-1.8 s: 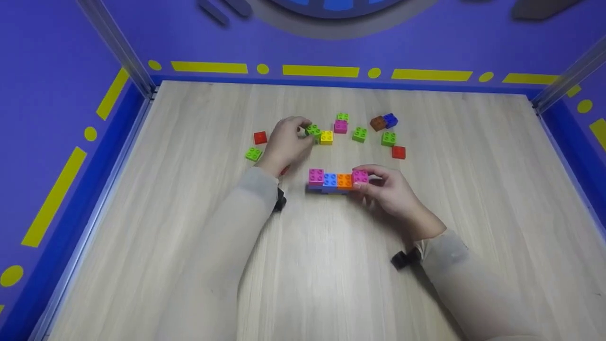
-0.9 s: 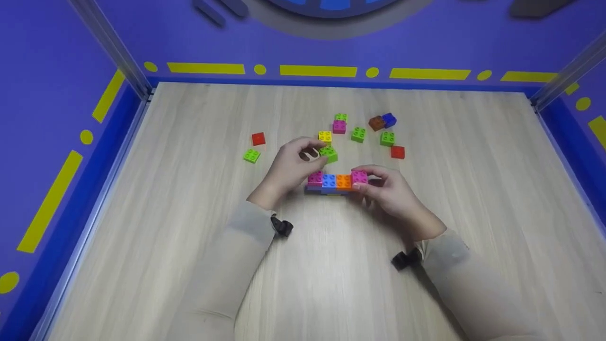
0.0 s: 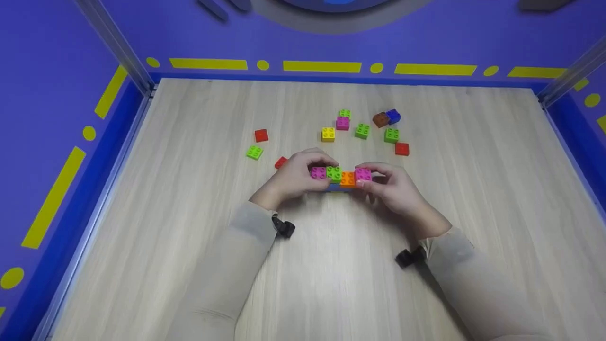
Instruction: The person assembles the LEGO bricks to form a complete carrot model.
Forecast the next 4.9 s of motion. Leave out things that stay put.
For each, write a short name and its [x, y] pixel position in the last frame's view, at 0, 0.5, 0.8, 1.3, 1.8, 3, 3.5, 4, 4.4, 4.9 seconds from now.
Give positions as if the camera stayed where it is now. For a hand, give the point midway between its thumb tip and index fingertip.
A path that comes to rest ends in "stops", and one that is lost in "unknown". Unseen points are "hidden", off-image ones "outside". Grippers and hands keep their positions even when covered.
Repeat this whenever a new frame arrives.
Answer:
lime green square brick: [391, 135] [391, 135] [391, 135] [391, 135] [391, 135] [391, 135] [387, 132] [361, 149] [350, 161] [349, 166]
right hand: [358, 179] [359, 180] [359, 179] [363, 175] [397, 143] [398, 139] [392, 137] [368, 152] [357, 164] [356, 169]

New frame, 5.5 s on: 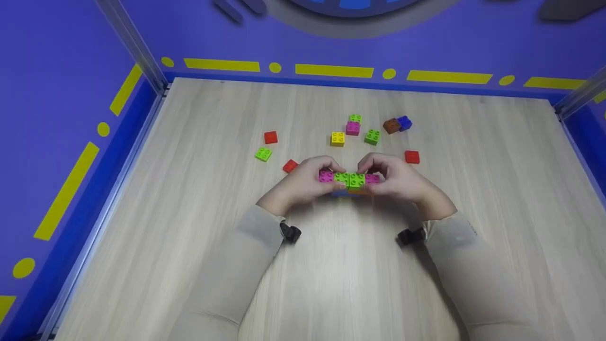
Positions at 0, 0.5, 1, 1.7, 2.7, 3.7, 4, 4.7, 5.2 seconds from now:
yellow square brick: [337, 138] [337, 138] [337, 138] [337, 138] [338, 138] [337, 140] [337, 141] [337, 159] [339, 168]
left hand: [348, 184] [348, 183] [348, 184] [349, 183] [340, 142] [338, 144] [338, 146] [339, 163] [341, 174]

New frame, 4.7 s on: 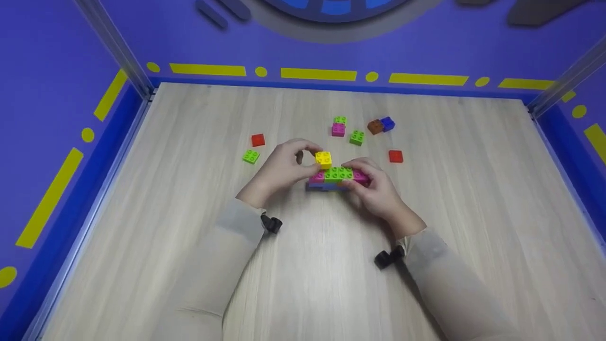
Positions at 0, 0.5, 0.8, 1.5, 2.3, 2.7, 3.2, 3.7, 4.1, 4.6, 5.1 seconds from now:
lime green square brick: [356, 137] [356, 137] [356, 137] [356, 137] [356, 137] [356, 137] [356, 137] [359, 142] [361, 146] [363, 146] [357, 162]
left hand: [325, 163] [327, 173] stops
right hand: [344, 177] [344, 177] [344, 177] [345, 177] [355, 169] [374, 153] [368, 144] [367, 151] [365, 150] [365, 149] [360, 163]

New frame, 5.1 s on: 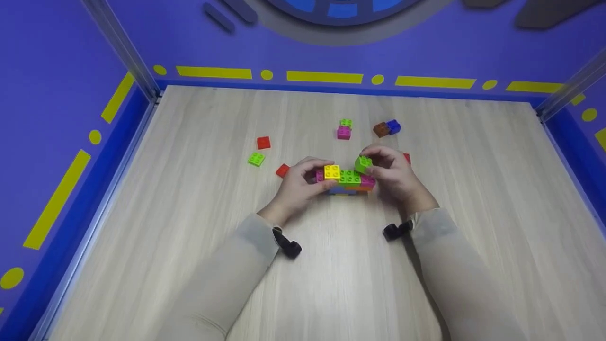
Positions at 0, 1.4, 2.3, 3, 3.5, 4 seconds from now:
left hand: [338, 176] [338, 177] [337, 177] [338, 176] [330, 147] [339, 133]

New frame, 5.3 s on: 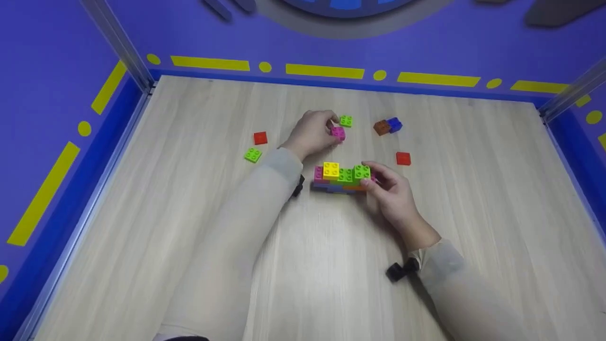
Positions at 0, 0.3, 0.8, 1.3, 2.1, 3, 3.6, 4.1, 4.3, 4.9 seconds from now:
pink square brick: [338, 134] [337, 133] [348, 141] [348, 158] [347, 171] stops
left hand: [343, 136] [344, 137] [354, 147] [354, 165] [351, 178] stops
right hand: [365, 175] [365, 174] [365, 175] [365, 176] [364, 176] [364, 177] [366, 174] [394, 143] [396, 131] [390, 128]

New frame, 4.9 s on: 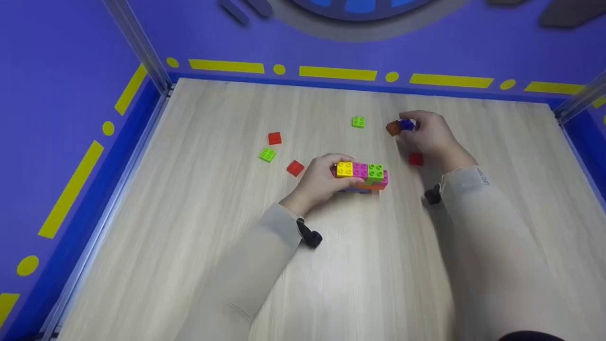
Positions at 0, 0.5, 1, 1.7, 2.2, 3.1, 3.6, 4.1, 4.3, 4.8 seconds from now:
brown square brick: [394, 128] [393, 128] [388, 130] [387, 135] [374, 151] [355, 166] stops
right hand: [403, 128] [398, 131] [392, 134] [388, 139] [377, 156] [357, 172] [356, 173] [357, 173] [359, 170] [400, 131]

